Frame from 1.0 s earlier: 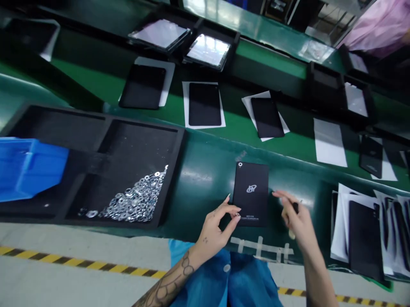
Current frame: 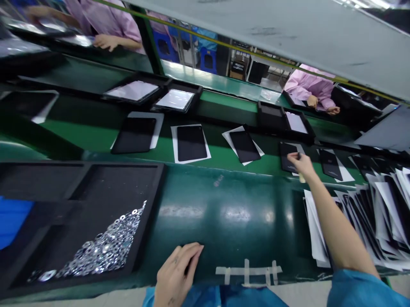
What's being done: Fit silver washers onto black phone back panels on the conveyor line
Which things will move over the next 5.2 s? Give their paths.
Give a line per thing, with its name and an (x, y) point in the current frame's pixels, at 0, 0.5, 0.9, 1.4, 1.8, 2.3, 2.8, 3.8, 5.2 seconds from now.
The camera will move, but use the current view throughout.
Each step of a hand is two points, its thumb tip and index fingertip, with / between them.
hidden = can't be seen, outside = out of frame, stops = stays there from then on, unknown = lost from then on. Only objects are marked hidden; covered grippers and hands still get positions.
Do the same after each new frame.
black pressing tool with cream tip: (300, 169) (255, 151) (267, 180) (252, 159) (251, 162) (257, 170) (234, 178) (222, 182) hidden
black back panel: (290, 158) (299, 162) stops
black back panel: (244, 146) (241, 146) (258, 172) (230, 214) stops
white protective sheet: (241, 143) (241, 143) (241, 143) (250, 145) (246, 148) (273, 151) stops
silver washer: hidden hidden hidden (208, 200) (219, 187) hidden hidden hidden hidden
left hand: (195, 253)/(200, 248) (197, 253)/(205, 251) (198, 244)/(201, 245) (212, 198)/(209, 199) (223, 187)/(218, 187) (219, 191)/(218, 177) (220, 189)/(219, 177) (228, 181)/(214, 170) (136, 211)/(138, 213)
right hand: (288, 155)/(288, 156) (252, 153)/(253, 148) (255, 177)/(260, 184) (248, 165)/(248, 160) (246, 162)/(254, 157) (250, 152)/(252, 164) (241, 157)/(240, 176) (225, 163)/(225, 175) (213, 169)/(221, 186)

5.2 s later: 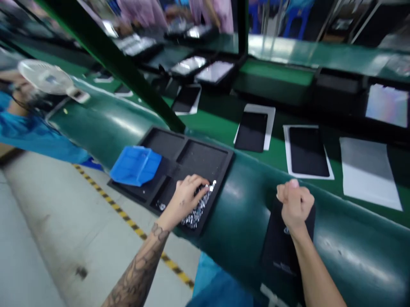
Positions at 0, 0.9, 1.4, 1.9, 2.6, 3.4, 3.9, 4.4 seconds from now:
black pressing tool with cream tip: hidden hidden hidden outside outside outside outside (362, 252)
black back panel: (285, 239) (285, 239) (285, 239) (285, 239) outside outside stops
black back panel: (308, 151) (308, 151) (308, 151) (308, 151) (308, 151) (344, 164) (400, 236) (306, 255)
silver washer: (211, 188) (229, 191) (243, 194) hidden hidden hidden (262, 238) (288, 217)
left hand: (209, 188)/(209, 189) (209, 178)/(209, 182) (237, 199)/(241, 196) (273, 266)/(278, 264) (279, 253)/(283, 247) unknown
right hand: (293, 182)/(296, 206) (291, 187)/(292, 207) (294, 185)/(290, 206) (349, 243)/(333, 237) outside (364, 181)/(368, 178) (408, 262)/(396, 257) (378, 224)/(364, 222)

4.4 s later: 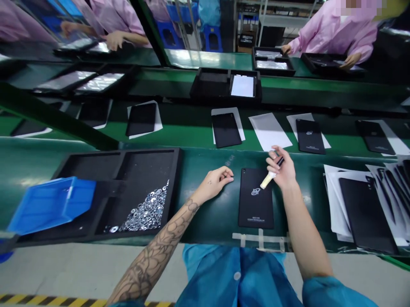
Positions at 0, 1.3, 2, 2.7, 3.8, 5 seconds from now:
black pressing tool with cream tip: (272, 173) (261, 168) (242, 163) (240, 161) (288, 200) hidden
black back panel: (226, 130) (226, 130) (226, 130) (226, 130) (226, 130) (264, 133)
silver washer: (233, 177) hidden hidden hidden (242, 168) hidden
right hand: (273, 153)/(269, 156) (269, 143)/(275, 162) (243, 144)/(245, 148) (241, 154)/(246, 160) (278, 176)/(272, 178) (272, 136)/(274, 137)

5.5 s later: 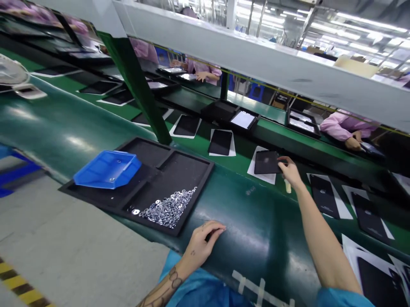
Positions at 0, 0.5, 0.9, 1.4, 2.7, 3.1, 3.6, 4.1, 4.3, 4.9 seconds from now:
black pressing tool with cream tip: (287, 180) (272, 236) (294, 210) (299, 209) (296, 209) (297, 211) (265, 202) (258, 194) stops
black back panel: (267, 162) (258, 236) (257, 240) stops
silver washer: (225, 228) (230, 217) (252, 206) (254, 204) hidden hidden hidden hidden hidden hidden
left hand: (222, 230)/(226, 230) (230, 216)/(229, 217) (252, 205)/(250, 207) (255, 204)/(253, 204) (253, 206)/(252, 197) (253, 206)/(257, 196) (214, 196)/(213, 194) (181, 199)/(180, 197) (181, 197)/(180, 198) (177, 191)/(177, 189)
right hand: (280, 164)/(278, 162) (240, 240)/(243, 242) (312, 194)/(309, 194) (313, 196)/(310, 197) (310, 193)/(307, 196) (317, 195)/(312, 210) (269, 185)/(273, 205) (268, 180)/(262, 190) (264, 182)/(260, 185) (262, 188)/(262, 197)

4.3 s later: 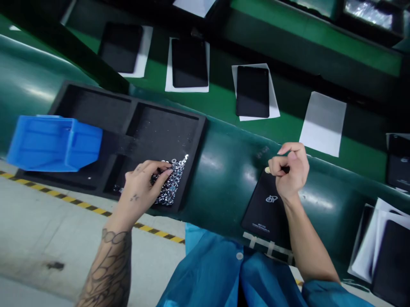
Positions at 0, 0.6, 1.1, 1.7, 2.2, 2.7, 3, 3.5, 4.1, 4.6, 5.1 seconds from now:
black pressing tool with cream tip: (277, 169) (274, 171) (279, 175) (302, 267) (364, 202) (300, 114) (297, 110) (328, 144) (297, 196) (305, 177) (305, 175)
black back panel: (267, 207) (267, 207) (267, 207) (269, 200) (342, 132) (336, 133) stops
black back panel: (252, 91) (252, 91) (252, 91) (252, 91) (252, 91) (252, 91) (283, 110) (319, 122) (259, 200) (254, 190) (254, 190)
silver washer: hidden hidden hidden (267, 169) (359, 97) hidden hidden hidden hidden hidden hidden
silver washer: hidden (159, 164) hidden hidden (241, 213) (228, 215) (228, 213) (228, 212) (235, 185) (250, 159) (249, 158)
left hand: (168, 170)/(169, 168) (156, 167)/(157, 163) (262, 225)/(271, 217) (265, 238)/(268, 229) (239, 216)/(237, 216) (226, 213)/(227, 215) (225, 211)/(227, 211) (227, 212)/(228, 209) (234, 183)/(232, 183) (254, 162)/(249, 160) (255, 162)/(246, 158)
right hand: (290, 151)/(281, 156) (284, 160)/(283, 174) (288, 163)/(284, 174) (291, 236)/(292, 220) (378, 166)/(376, 155) (293, 117)/(297, 112) (283, 121)/(287, 110) (325, 112)/(318, 115) (245, 189)/(243, 186) (329, 156)/(323, 156) (325, 153)/(318, 154)

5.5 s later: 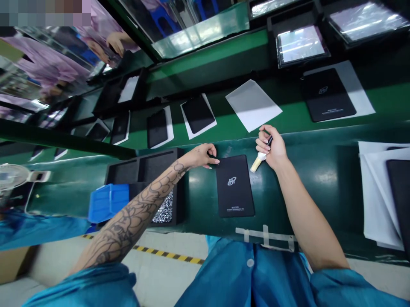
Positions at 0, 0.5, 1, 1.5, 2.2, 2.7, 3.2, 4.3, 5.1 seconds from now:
black pressing tool with cream tip: (262, 154) (249, 154) (193, 164) (186, 163) (192, 158) (197, 159) (193, 157) (273, 224) (267, 198)
black back panel: (234, 186) (234, 186) (234, 186) (234, 186) (234, 186) (234, 186) (234, 186) (235, 184) (237, 171)
silver washer: hidden hidden hidden hidden hidden hidden hidden (210, 162) (205, 154)
silver washer: hidden hidden hidden (173, 181) (173, 180) hidden hidden (217, 198) (219, 195)
left hand: (221, 163)/(214, 158) (222, 162)/(223, 148) (197, 163)/(196, 157) (166, 187)/(171, 183) (165, 182)/(174, 179) (170, 181)/(176, 181) (148, 180)/(156, 180) (214, 198)/(219, 196) (214, 193)/(218, 190)
right hand: (263, 126)/(263, 131) (253, 116)/(261, 136) (177, 137)/(203, 157) (176, 137)/(201, 159) (194, 150)/(193, 157) (198, 154)/(200, 159) (191, 144)/(197, 150) (248, 191)/(252, 179) (242, 175)/(249, 162)

